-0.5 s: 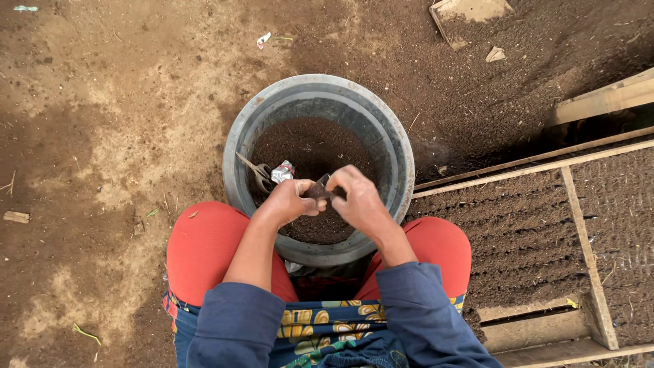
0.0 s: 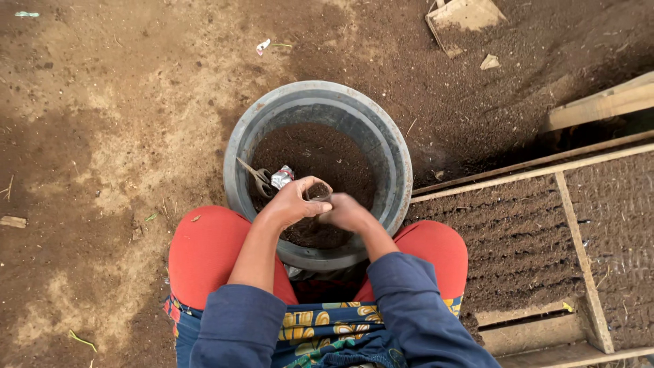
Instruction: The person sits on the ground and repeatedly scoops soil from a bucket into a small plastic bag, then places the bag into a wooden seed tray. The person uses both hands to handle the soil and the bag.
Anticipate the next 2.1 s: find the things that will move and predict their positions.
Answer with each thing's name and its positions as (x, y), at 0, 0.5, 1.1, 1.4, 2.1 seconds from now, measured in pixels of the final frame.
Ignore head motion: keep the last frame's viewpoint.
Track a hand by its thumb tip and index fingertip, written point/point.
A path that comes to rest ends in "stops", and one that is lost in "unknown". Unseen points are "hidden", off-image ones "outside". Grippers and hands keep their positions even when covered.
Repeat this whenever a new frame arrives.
small soil-filled plastic bag: (318, 193) (385, 224) (323, 202) (469, 243) hidden
left hand: (333, 208)/(330, 188) (385, 242)/(385, 217) (309, 220)/(304, 189) (391, 224)/(405, 202) outside
right hand: (317, 212)/(318, 202) (412, 182)/(405, 205) (325, 208)/(324, 194) (466, 247)/(470, 231) (460, 359)/(464, 351)

